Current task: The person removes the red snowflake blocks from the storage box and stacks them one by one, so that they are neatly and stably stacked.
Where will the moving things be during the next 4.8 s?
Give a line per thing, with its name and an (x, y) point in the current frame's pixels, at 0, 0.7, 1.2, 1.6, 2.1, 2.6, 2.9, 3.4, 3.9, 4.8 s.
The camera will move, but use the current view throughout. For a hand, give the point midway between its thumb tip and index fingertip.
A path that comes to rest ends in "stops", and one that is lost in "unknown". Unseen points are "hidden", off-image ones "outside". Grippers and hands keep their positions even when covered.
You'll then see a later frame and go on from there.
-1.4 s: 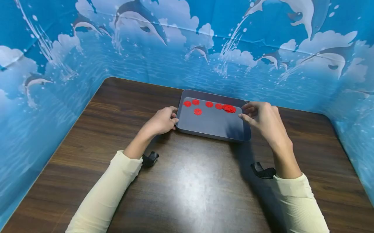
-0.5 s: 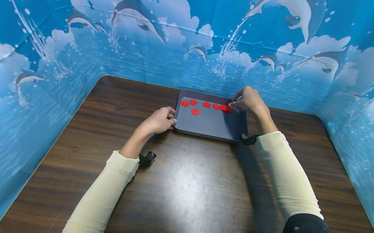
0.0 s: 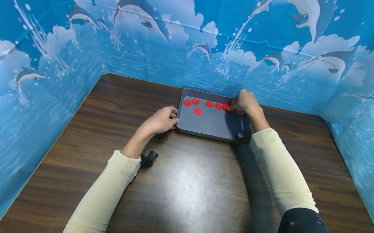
red snowflake block: (227, 106) (226, 107) (227, 106) (235, 104) (251, 106) (265, 120) (262, 130) stops
right hand: (225, 108) (225, 108) (226, 106) (233, 104) (250, 107) (265, 119) (263, 128) (261, 125) (253, 109) (223, 107)

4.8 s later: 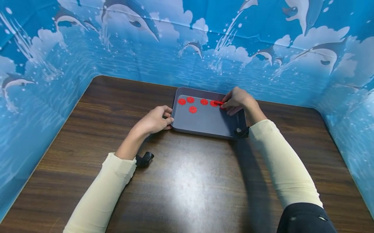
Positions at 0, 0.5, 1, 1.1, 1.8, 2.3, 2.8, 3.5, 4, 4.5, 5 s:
red snowflake block: (220, 102) (222, 106) (225, 104) (226, 104) (234, 100) (250, 108) (259, 124) (256, 127) stops
right hand: (218, 105) (219, 108) (219, 106) (220, 106) (229, 101) (249, 107) (257, 121) (255, 124) (252, 126) (251, 115) (238, 104)

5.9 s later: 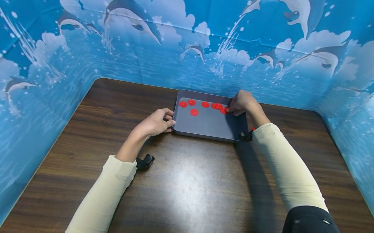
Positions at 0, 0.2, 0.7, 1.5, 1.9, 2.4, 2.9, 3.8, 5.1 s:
red snowflake block: (228, 110) (228, 110) (227, 110) (239, 109) (251, 110) (260, 124) (258, 129) stops
right hand: (225, 109) (224, 111) (225, 111) (237, 108) (249, 109) (259, 122) (257, 127) (257, 120) (222, 106)

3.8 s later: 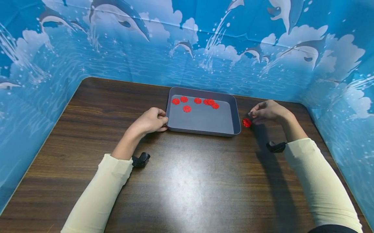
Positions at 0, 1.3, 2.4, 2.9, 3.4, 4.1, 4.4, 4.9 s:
red snowflake block: (215, 106) (215, 106) (214, 108) (214, 108) (220, 104) (243, 107) (247, 114) (246, 122)
right hand: (246, 114) (213, 102) (210, 109) (211, 108) (217, 103) (240, 106) (246, 113) (245, 120)

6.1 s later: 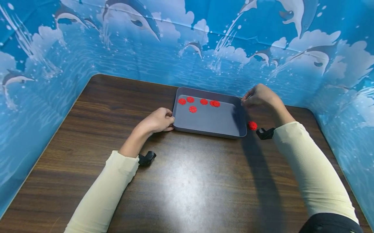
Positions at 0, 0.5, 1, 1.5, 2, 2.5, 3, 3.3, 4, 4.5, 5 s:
red snowflake block: (216, 104) (216, 104) (215, 105) (213, 106) (212, 106) (219, 104) (235, 106) (245, 108) (254, 123) stops
right hand: (238, 103) (221, 102) (212, 105) (210, 107) (210, 105) (217, 103) (233, 105) (243, 108) (255, 122) (255, 122) (250, 114)

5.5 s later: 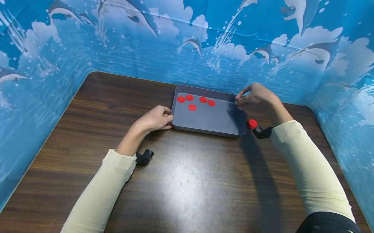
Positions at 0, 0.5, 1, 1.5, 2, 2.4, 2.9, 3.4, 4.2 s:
red snowflake block: (211, 103) (211, 103) (211, 106) (213, 106) (215, 108) (221, 107) (239, 104) (255, 117) (252, 121)
right hand: (231, 102) (210, 101) (206, 106) (209, 108) (210, 106) (217, 105) (236, 103) (255, 115) (253, 117)

